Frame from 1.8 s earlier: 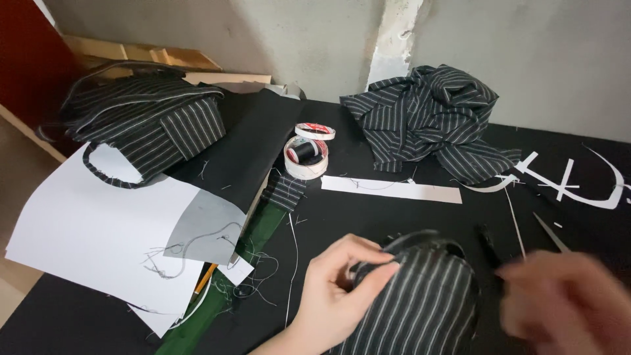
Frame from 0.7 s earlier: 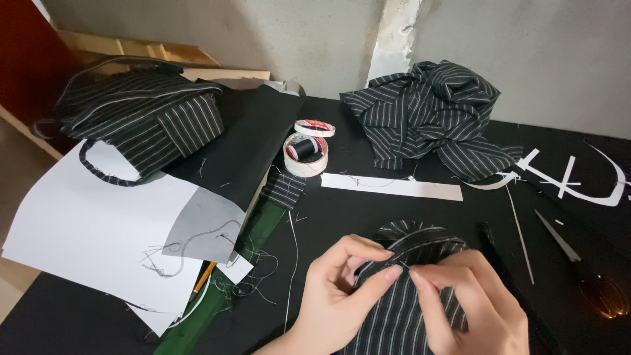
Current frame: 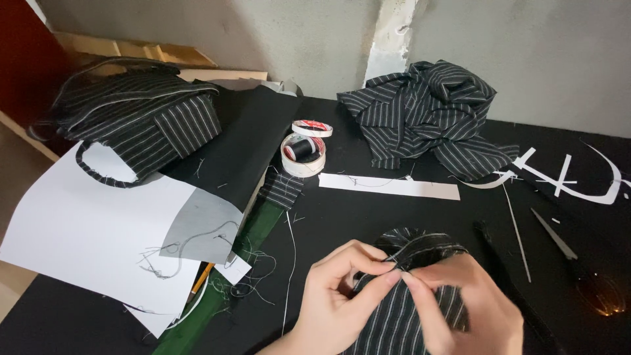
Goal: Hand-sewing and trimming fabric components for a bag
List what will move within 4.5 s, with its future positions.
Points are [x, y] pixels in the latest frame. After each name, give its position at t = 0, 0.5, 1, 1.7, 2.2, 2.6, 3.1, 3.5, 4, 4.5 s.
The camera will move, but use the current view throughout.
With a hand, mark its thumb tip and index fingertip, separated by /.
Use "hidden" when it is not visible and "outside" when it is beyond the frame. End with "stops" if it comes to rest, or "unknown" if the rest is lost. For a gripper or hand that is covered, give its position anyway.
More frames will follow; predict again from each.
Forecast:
rounded pinstriped bag panel with edge strip: [402, 304] [407, 318] [423, 306] [403, 297] [402, 295] [401, 296] [400, 298] [400, 307] [410, 321] [421, 302]
left hand: [395, 273]/[390, 274] [405, 283]/[405, 283] [396, 270]/[391, 275] [390, 266]/[388, 250] [389, 268]/[387, 249] [391, 270]/[388, 249] [393, 271]/[390, 253] [399, 274]/[397, 271] [406, 285]/[408, 281] [396, 269]/[397, 260]
right hand: [407, 273]/[411, 277] [408, 274]/[405, 264] [605, 296]/[576, 327] [420, 267]/[414, 270] [414, 269]/[412, 273] [412, 272]/[410, 277] [413, 270]/[412, 275] [411, 271]/[410, 281] [412, 275]/[405, 274] [553, 265]/[540, 276]

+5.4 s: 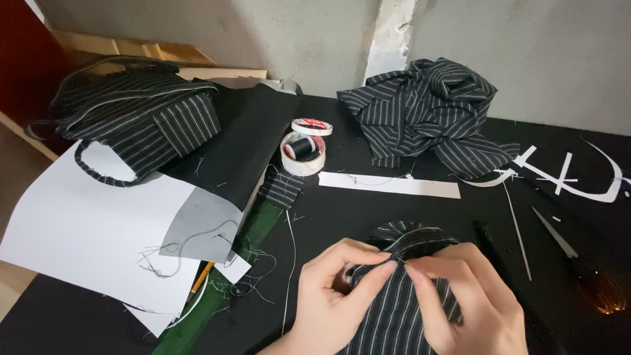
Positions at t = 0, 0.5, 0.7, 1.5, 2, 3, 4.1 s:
rounded pinstriped bag panel with edge strip: [399, 299] [396, 301] [396, 301] [421, 307] [405, 285] [393, 300] [397, 301]
sewing needle with thread: [401, 260] [395, 257] [392, 256] [428, 244] [448, 238] [397, 260] hidden
left hand: [390, 265]/[387, 263] [393, 268]/[389, 265] [387, 263]/[387, 260] [400, 273]/[399, 270] [377, 250]/[375, 247] [389, 265]/[387, 248] [394, 268]/[392, 265]
right hand: [413, 267]/[409, 269] [412, 263]/[407, 270] [401, 273]/[402, 268] [510, 248]/[492, 258] [467, 258]/[446, 255] [406, 265]/[405, 269] [412, 264]/[409, 276]

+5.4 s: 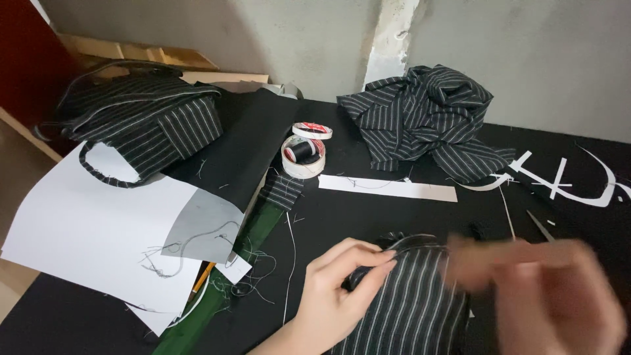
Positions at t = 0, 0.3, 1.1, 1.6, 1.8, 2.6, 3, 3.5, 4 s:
rounded pinstriped bag panel with edge strip: [412, 301] [401, 291] [393, 296] [397, 297] [397, 296] [419, 280] [437, 293] [460, 309] [472, 298]
left hand: [390, 266]/[394, 260] [378, 253]/[379, 248] [388, 268]/[387, 245] [388, 268]/[389, 245] [392, 273]/[386, 236] [391, 295]/[399, 290] [412, 316]/[426, 316] [415, 323]/[430, 327] [459, 354]/[452, 339]
right hand: [502, 255]/[484, 261] [455, 265]/[434, 271] [407, 271]/[401, 275] [410, 270]/[405, 277] [415, 271]/[408, 278] [419, 288]/[423, 291] [465, 293]/[452, 276] [546, 245]/[577, 225] unknown

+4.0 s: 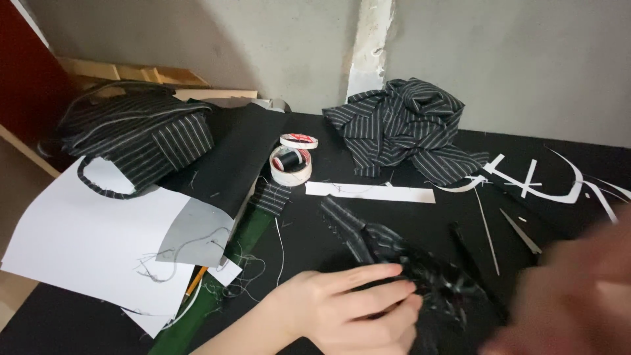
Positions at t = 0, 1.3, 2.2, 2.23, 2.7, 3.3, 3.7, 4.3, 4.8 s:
rounded pinstriped bag panel with edge strip: [424, 281] [370, 263] [372, 229] stops
left hand: [411, 329]/[409, 318] [370, 346]/[363, 352] [376, 284]/[370, 280] [375, 285]/[368, 280] [374, 286]/[369, 282] [374, 288]/[370, 286] [375, 288]/[374, 286] [368, 291]/[384, 275] [378, 304]/[384, 276]

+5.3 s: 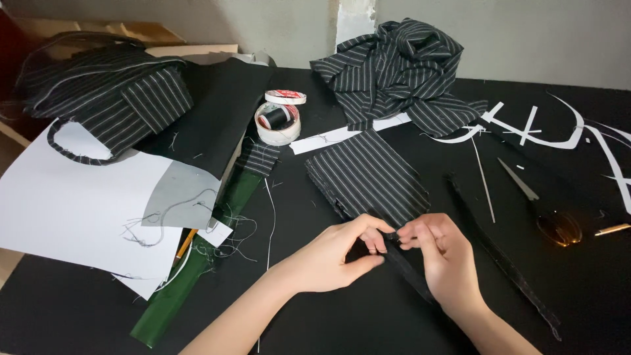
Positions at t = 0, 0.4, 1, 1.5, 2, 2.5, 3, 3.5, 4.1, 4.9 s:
rounded pinstriped bag panel with edge strip: [370, 180] [374, 186] [388, 203] [393, 211] [415, 227] [428, 265] [433, 264] [406, 284] [392, 198] [382, 204]
sewing needle with thread: hidden hidden [417, 264] hidden hidden hidden hidden hidden hidden [388, 267]
left hand: [378, 258]/[391, 235] [384, 248]/[396, 231] [396, 282]/[404, 257] [396, 293]/[417, 272] [404, 243]/[409, 212] [398, 247]/[417, 195] [396, 252]/[415, 246] [380, 261]/[395, 194] [375, 283]/[386, 272] [353, 265]/[351, 269]
right hand: [420, 226]/[405, 231] [422, 235]/[417, 232] [438, 263]/[469, 247] [452, 266]/[482, 247] [491, 201]/[516, 177] [431, 189]/[430, 188] [448, 208]/[446, 206] [408, 206]/[414, 223] [394, 266]/[388, 267] [394, 277]/[400, 280]

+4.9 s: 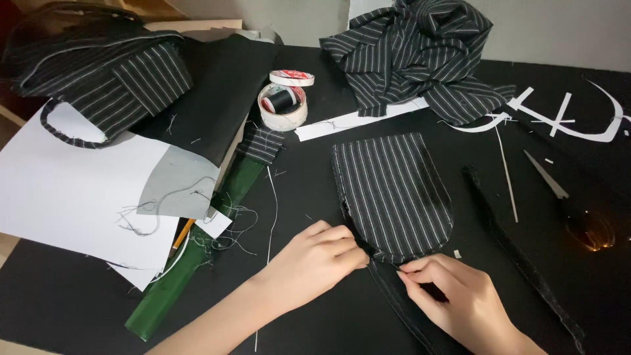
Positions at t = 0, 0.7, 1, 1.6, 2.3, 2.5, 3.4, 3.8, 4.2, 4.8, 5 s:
rounded pinstriped bag panel with edge strip: [392, 197] [395, 190] [398, 186] [394, 187] [393, 186] [394, 187] [395, 185] stops
sewing needle with thread: [395, 266] [402, 260] [391, 254] [385, 249] [379, 242] [378, 242] hidden hidden hidden [469, 268] [457, 315]
left hand: [358, 261]/[355, 266] [363, 240]/[357, 253] [365, 242]/[362, 254] [357, 237]/[356, 248] [345, 232]/[348, 246] [347, 238]/[349, 247] [363, 265]/[377, 245] [372, 275]/[370, 247] [371, 275]/[370, 245] [374, 272]/[362, 248] [372, 248]/[363, 243]
right hand: [402, 277]/[409, 281] [411, 268]/[417, 274] [412, 269]/[400, 259] [419, 271]/[395, 255] [421, 264]/[386, 249] [420, 267]/[386, 249] [416, 270]/[385, 248] [428, 272]/[399, 249] [458, 271]/[444, 254] [481, 302]/[466, 278] outside/[468, 348]

